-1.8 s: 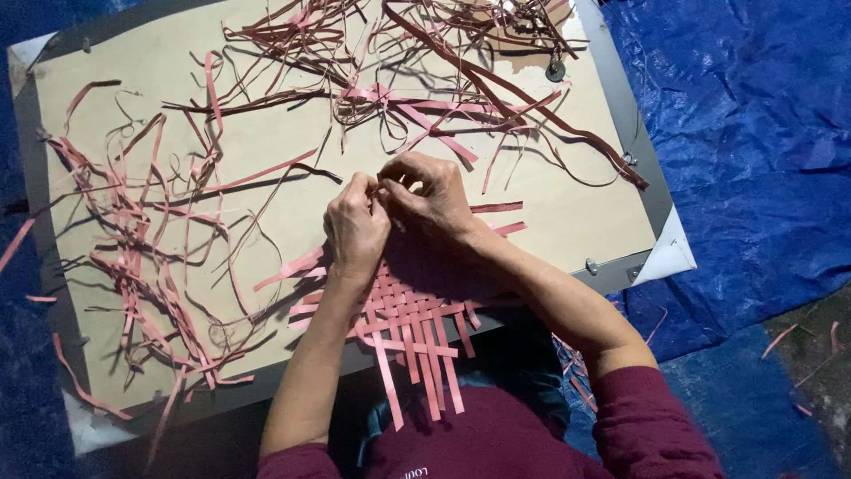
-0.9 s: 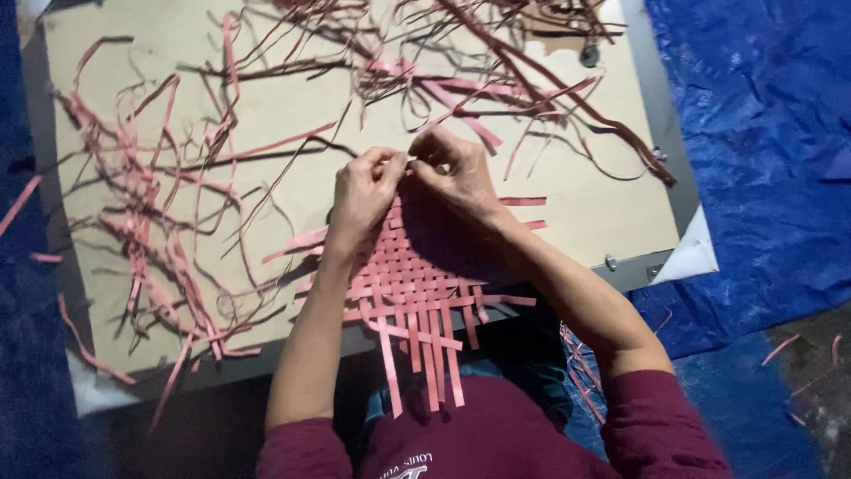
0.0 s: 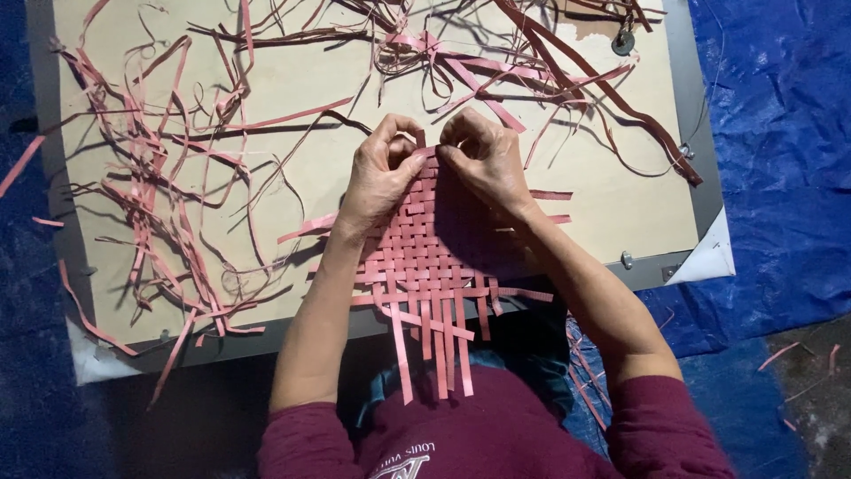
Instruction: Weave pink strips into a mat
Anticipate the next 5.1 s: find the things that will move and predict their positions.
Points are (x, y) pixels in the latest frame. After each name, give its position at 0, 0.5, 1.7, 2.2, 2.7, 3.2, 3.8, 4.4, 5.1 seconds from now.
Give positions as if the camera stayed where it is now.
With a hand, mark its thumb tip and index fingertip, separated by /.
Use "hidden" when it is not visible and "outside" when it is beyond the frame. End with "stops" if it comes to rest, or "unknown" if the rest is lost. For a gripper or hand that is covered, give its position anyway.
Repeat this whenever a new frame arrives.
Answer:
left hand: (425, 161)/(422, 136) (413, 157)/(412, 131) (423, 163)/(421, 150) (424, 167)/(421, 154) (427, 164)/(425, 151) (429, 161)/(429, 157) (436, 182)/(434, 132) (432, 180)/(438, 132) (426, 178)/(429, 141)
right hand: (441, 149)/(444, 141) (453, 140)/(439, 137) (446, 172)/(432, 154) (448, 168)/(436, 141) (432, 170)/(425, 155) (436, 159)/(433, 152) (430, 149)/(434, 149) (430, 148)/(427, 142) (440, 160)/(432, 167)

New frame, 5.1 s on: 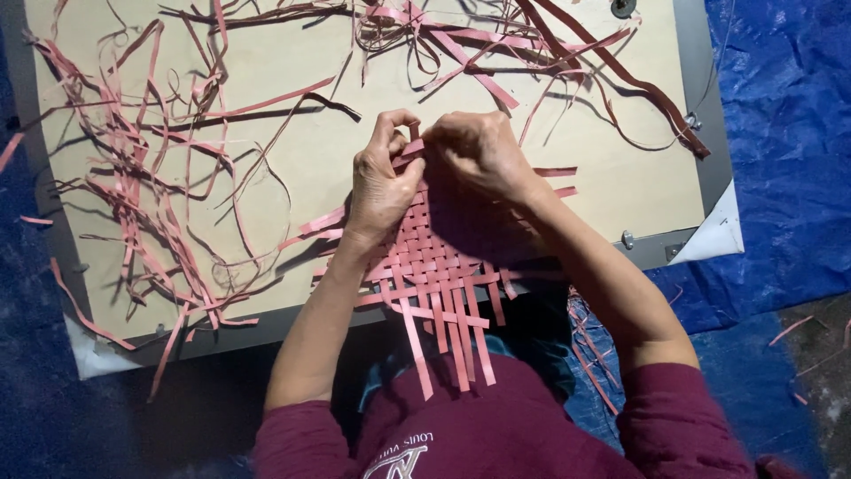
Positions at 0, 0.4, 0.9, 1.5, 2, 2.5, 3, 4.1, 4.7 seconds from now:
left hand: (420, 163)/(420, 124) (427, 161)/(429, 117) (400, 136)/(408, 143) (396, 142)/(401, 138) (397, 145)/(403, 121) (400, 149)/(409, 130) (416, 145)/(413, 144) (398, 149)/(399, 133) (392, 152)/(401, 150)
right hand: (433, 143)/(425, 150) (436, 133)/(426, 129) (430, 159)/(432, 142) (444, 165)/(428, 126) (447, 172)/(422, 135) (442, 171)/(421, 142) (445, 170)/(429, 146) (437, 176)/(424, 150) (438, 175)/(426, 160)

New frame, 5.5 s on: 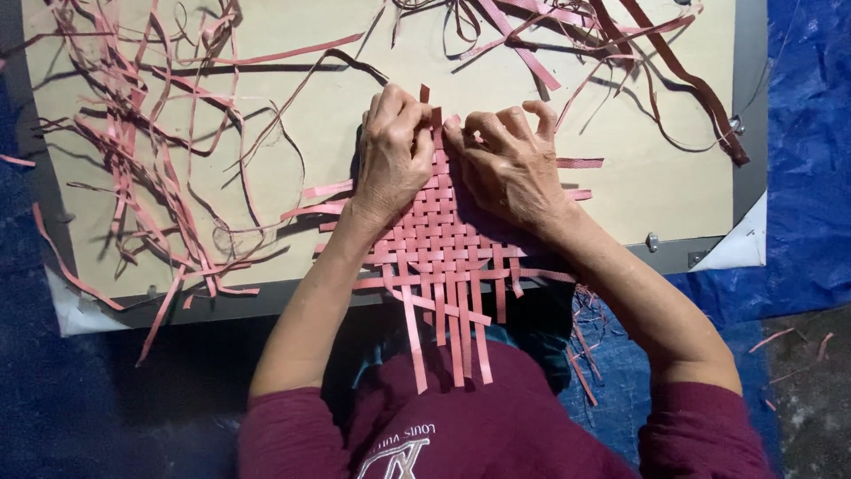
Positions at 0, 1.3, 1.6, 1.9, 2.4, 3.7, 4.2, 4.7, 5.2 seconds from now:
left hand: (417, 130)/(426, 122) (400, 105)/(429, 102) (416, 92)/(431, 97) (430, 85)/(434, 90) (411, 70)/(416, 85) (424, 118)/(419, 113) (425, 125)/(412, 114) (402, 126)/(413, 133) (411, 124)/(420, 135)
right hand: (464, 142)/(448, 118) (454, 146)/(445, 127) (457, 142)/(444, 130) (454, 142)/(447, 133) (454, 140)/(446, 131) (449, 143)/(440, 126) (446, 143)/(437, 127) (444, 162)/(442, 133) (440, 120)/(467, 128)

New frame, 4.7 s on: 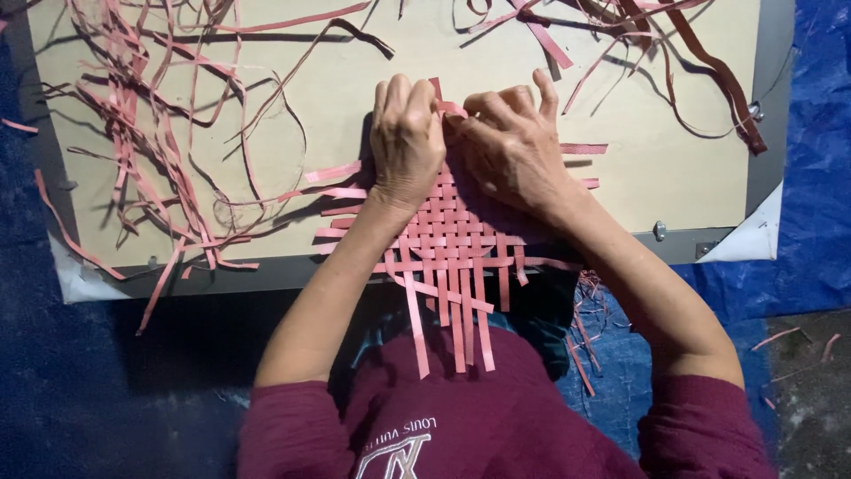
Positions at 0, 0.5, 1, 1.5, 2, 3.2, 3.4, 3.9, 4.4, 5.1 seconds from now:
pink woven strip mat: (453, 217) (456, 216) (455, 215) (460, 215) (458, 212) (465, 213) (468, 216) stops
left hand: (414, 106)/(426, 114) (424, 103)/(432, 115) (431, 107)/(438, 104) (438, 124)/(452, 112) (437, 97)/(443, 118) (458, 91)/(450, 104) (468, 113)/(465, 113) (470, 117)/(472, 107) (458, 116)/(460, 118) (459, 113)/(458, 115)
right hand: (456, 144)/(455, 115) (454, 101)/(481, 110) (460, 102)/(480, 102) (485, 101)/(490, 93) (477, 98)/(498, 93) (477, 101)/(493, 105) (489, 96)/(498, 101) (483, 134)/(483, 99) (476, 135)/(489, 114) (474, 134)/(479, 117)

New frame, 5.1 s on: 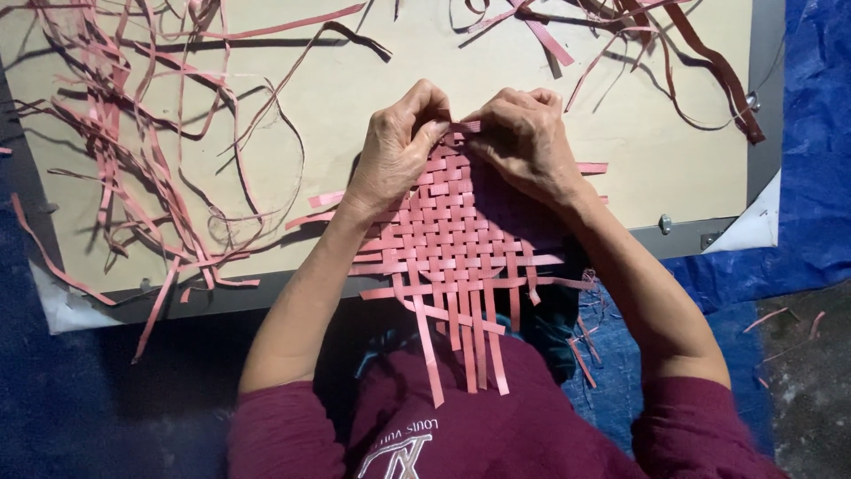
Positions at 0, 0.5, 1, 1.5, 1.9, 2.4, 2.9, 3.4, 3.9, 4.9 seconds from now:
pink woven strip mat: (463, 230) (460, 225) (460, 227) (467, 224) (469, 220) (468, 223) (468, 223) (476, 223) (481, 223) (477, 230)
left hand: (446, 122)/(446, 125) (443, 120)/(445, 123) (442, 121)/(443, 119) (458, 119)/(454, 118) (458, 119)/(456, 121) (451, 125)/(461, 124) (461, 123)/(474, 124) (470, 155)/(445, 163) (470, 158)/(457, 167) (463, 159)/(447, 170)
right hand: (461, 141)/(466, 124) (457, 140)/(465, 126) (466, 114)/(465, 120) (471, 128)/(472, 119) (472, 126)/(473, 117) (470, 128)/(473, 128) (473, 126)/(472, 134) (479, 126)/(481, 137) (478, 121)/(477, 119) (475, 131)/(479, 142)

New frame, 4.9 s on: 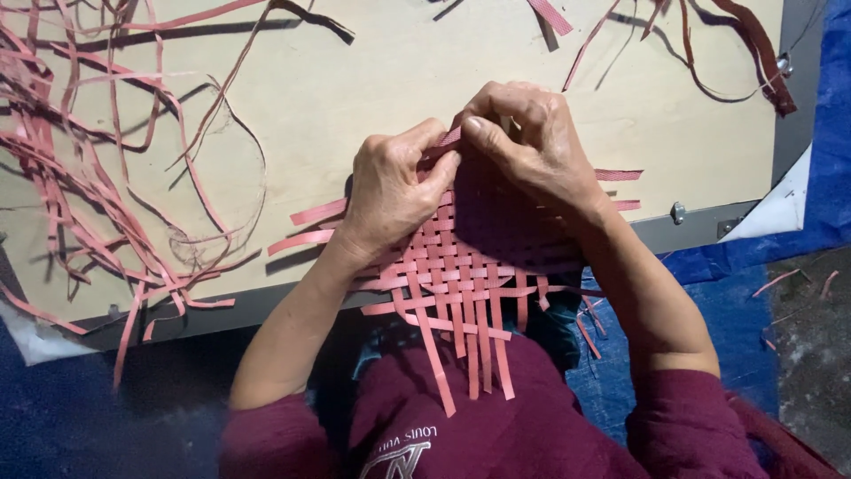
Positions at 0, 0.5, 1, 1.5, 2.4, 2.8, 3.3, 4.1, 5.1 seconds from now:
pink woven strip mat: (467, 233) (469, 232) (449, 196) (435, 174) (452, 206) (453, 203) (454, 203) (458, 210) (463, 214)
left hand: (448, 152)/(430, 166) (458, 154)/(449, 131) (425, 87)/(418, 83) (411, 74)/(409, 54) (443, 114)/(431, 108) (435, 117)/(423, 120) (429, 118)/(425, 126) (445, 122)/(426, 115) (425, 122)/(426, 119)
right hand: (459, 121)/(465, 132) (462, 120)/(471, 129) (522, 65)/(509, 54) (534, 50)/(522, 39) (443, 96)/(453, 89) (448, 70)/(455, 67) (466, 74)/(458, 64) (451, 87)/(449, 80) (475, 106)/(470, 111)

